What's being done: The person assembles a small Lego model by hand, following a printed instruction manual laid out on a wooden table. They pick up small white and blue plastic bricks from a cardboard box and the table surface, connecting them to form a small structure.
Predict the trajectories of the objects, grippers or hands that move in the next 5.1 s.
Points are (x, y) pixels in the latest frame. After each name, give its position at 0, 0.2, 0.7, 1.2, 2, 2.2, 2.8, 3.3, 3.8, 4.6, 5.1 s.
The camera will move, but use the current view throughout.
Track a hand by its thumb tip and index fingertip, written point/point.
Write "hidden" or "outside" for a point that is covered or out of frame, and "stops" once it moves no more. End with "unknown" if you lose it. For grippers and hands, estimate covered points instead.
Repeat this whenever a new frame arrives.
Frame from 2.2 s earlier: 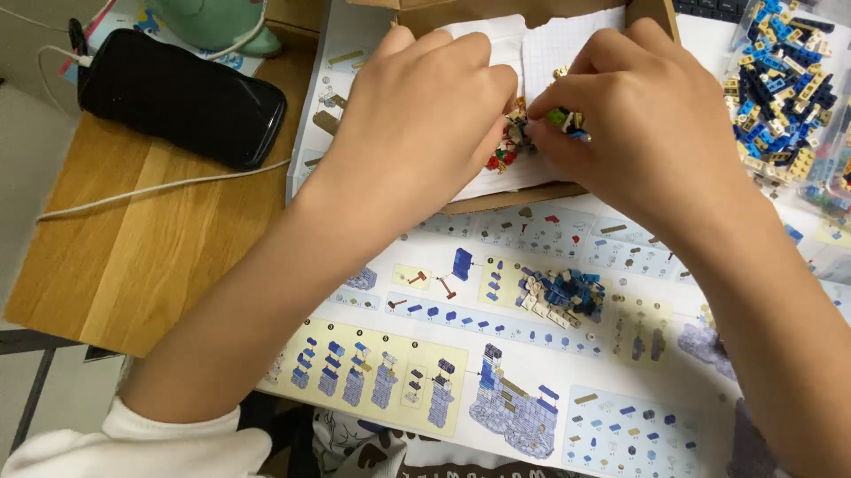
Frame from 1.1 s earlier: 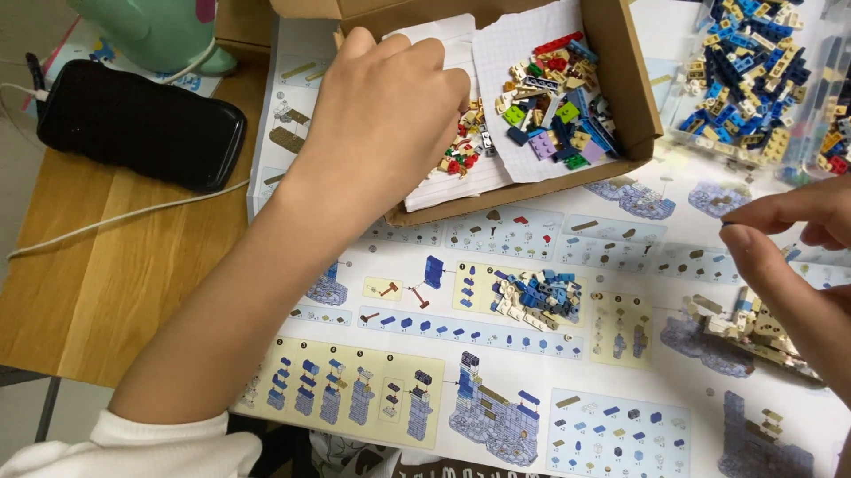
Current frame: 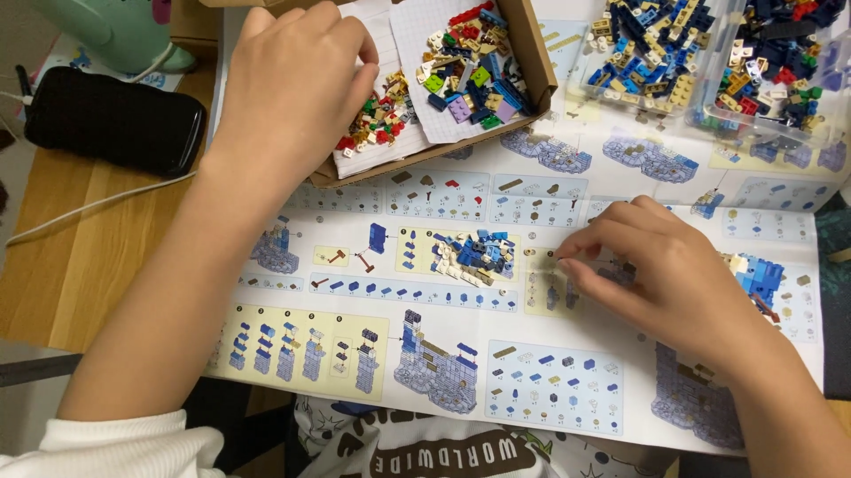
left hand: (367, 57)/(359, 63) (370, 57)/(350, 52) (527, 269)/(507, 266) (453, 180)/(453, 162) (385, 88)/(399, 74) (381, 89)/(384, 85) (472, 239)/(475, 249) (462, 242)/(457, 239) (452, 327)/(457, 319) (536, 434)/(547, 379) outside
right hand: (569, 269)/(560, 256) (571, 265)/(570, 257) (558, 275)/(546, 261) (561, 280)/(545, 259) (560, 279)/(543, 259) (560, 280)/(545, 262) (563, 270)/(557, 256) (512, 285)/(510, 271) (527, 282)/(531, 267) (574, 356)/(562, 335) (504, 352)/(498, 337)

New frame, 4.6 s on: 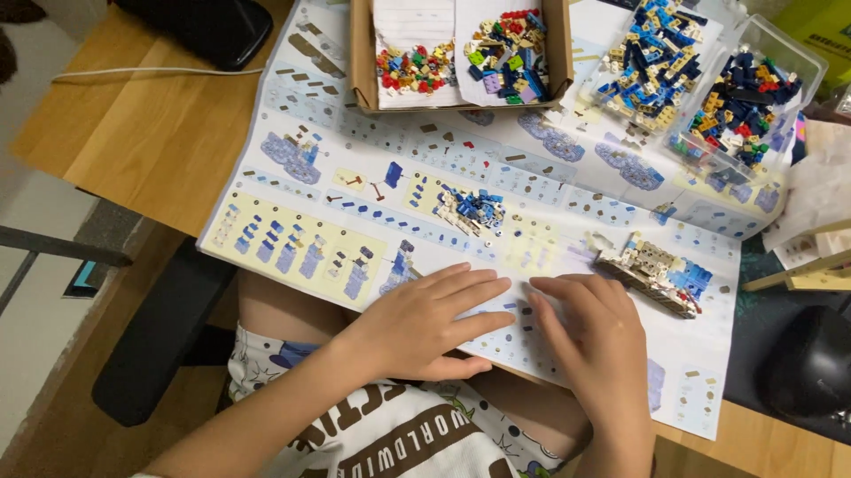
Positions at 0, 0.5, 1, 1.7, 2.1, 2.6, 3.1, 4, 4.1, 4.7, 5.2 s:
left hand: (489, 361)/(510, 316) outside (338, 308)/(359, 275) (387, 226)/(396, 199) (417, 250)/(429, 223) unknown
right hand: (536, 301)/(530, 287) (480, 291)/(477, 279) (431, 278)/(427, 272) (459, 237)/(458, 226) (455, 240)/(455, 231) (464, 248)/(464, 239) (453, 252)/(454, 239) (473, 244)/(471, 231) (474, 243)/(474, 231) (478, 239)/(490, 218) (474, 217)/(479, 197)

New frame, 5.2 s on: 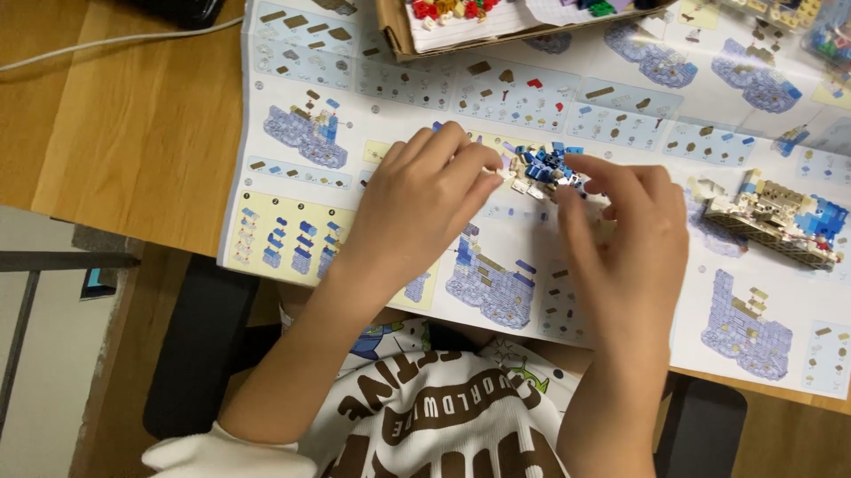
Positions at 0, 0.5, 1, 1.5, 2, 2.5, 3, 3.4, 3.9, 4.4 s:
small white brick: (504, 173) (481, 241) (451, 234) (449, 241) (480, 239) (478, 232) (466, 229) stops
small white plate: hidden hidden hidden (459, 236) (484, 241) (487, 234) (470, 231) stops
left hand: (493, 182)/(492, 168) (478, 243)/(473, 231) (448, 233)/(437, 230) (444, 237)/(440, 230) (472, 249)/(482, 223) (471, 239)/(469, 223) (460, 233)/(460, 221) (460, 237)/(463, 219) (455, 233)/(454, 223) (455, 230)/(452, 224)
right hand: (562, 189)/(563, 160) (537, 156)/(536, 142) (526, 184)/(528, 176) (471, 239)/(469, 229) (486, 245)/(492, 233) (494, 241)/(498, 233) (478, 234)/(477, 224) stops

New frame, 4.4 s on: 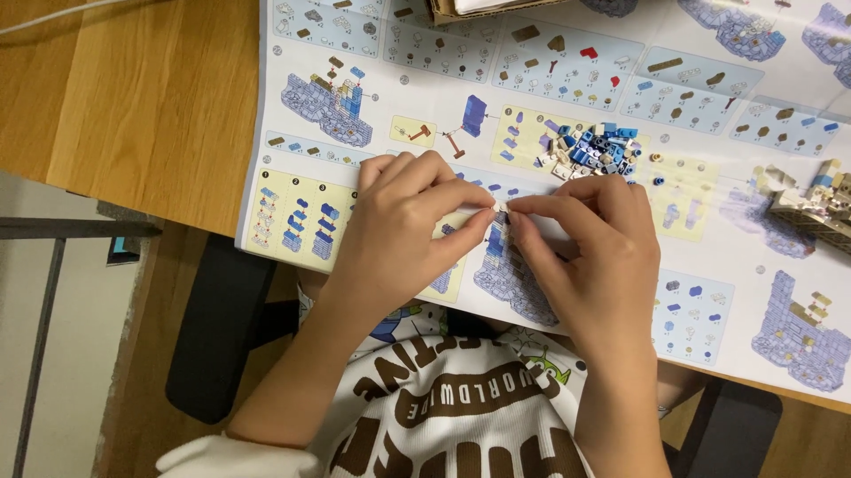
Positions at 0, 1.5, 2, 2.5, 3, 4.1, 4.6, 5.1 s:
left hand: (490, 211)/(487, 204) (489, 213)/(487, 204) (489, 215)/(487, 203) (488, 211)/(484, 208) (487, 209)/(483, 207) (492, 212)/(483, 221) (466, 200)/(450, 217) (470, 183)/(452, 210)
right hand: (516, 214)/(515, 203) (515, 215)/(514, 204) (514, 215)/(514, 204) (515, 215)/(514, 204) (514, 215)/(514, 204) (612, 223)/(631, 226) (658, 244)/(609, 307) (644, 167)/(624, 188)

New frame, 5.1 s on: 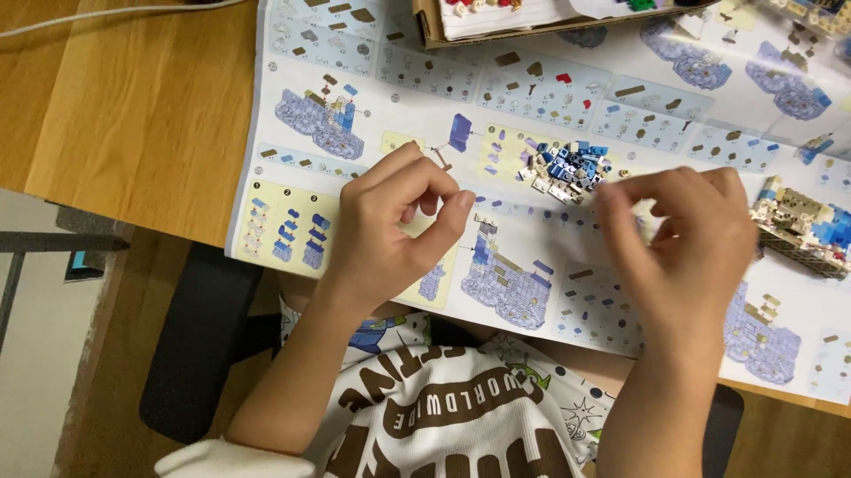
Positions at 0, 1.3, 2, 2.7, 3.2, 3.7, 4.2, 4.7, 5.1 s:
small white brick: hidden (485, 218) (487, 218) (490, 220) (508, 221) (510, 235) (515, 222) (506, 229) (500, 231)
left hand: (466, 193)/(449, 218) (466, 184)/(466, 197) (483, 224)/(482, 212) (487, 221)/(482, 213) (500, 231)/(496, 216) (503, 219)/(501, 223) (505, 235)/(504, 213) (490, 224)/(492, 219) (489, 228)/(491, 218)
right hand: (620, 180)/(602, 200) (503, 217)/(506, 213) (495, 222)/(498, 210) (501, 226)/(502, 210) (516, 226)/(521, 213) (520, 234)/(530, 227) (522, 222)/(535, 214) (515, 228)/(524, 226) (508, 232)/(517, 223)

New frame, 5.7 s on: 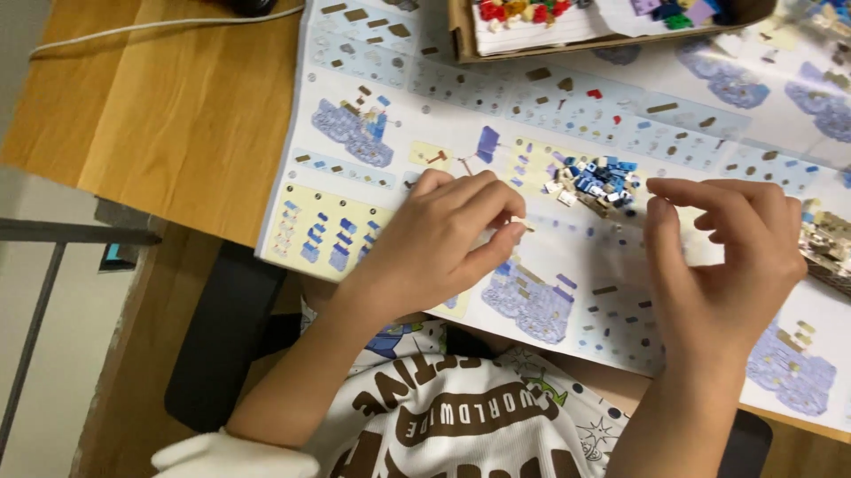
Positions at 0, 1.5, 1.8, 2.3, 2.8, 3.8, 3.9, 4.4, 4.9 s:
small white brick: (521, 223) (531, 224) (531, 225) (528, 227) (526, 228) (537, 233) stops
left hand: (519, 229)/(512, 226) (528, 234)/(527, 221) (525, 233)/(527, 219) (521, 234)/(525, 219) (519, 235)/(522, 220) (526, 238)/(536, 220) (527, 241)/(539, 219) (524, 234)/(540, 214) (525, 232)/(535, 211)
right hand: (662, 198)/(650, 188) (614, 194)/(618, 177) (611, 186)/(616, 175) (602, 186)/(614, 175) (622, 197)/(627, 200) (576, 229)/(556, 222) (575, 228)/(554, 221) (562, 236)/(541, 226) (540, 231)/(541, 220)

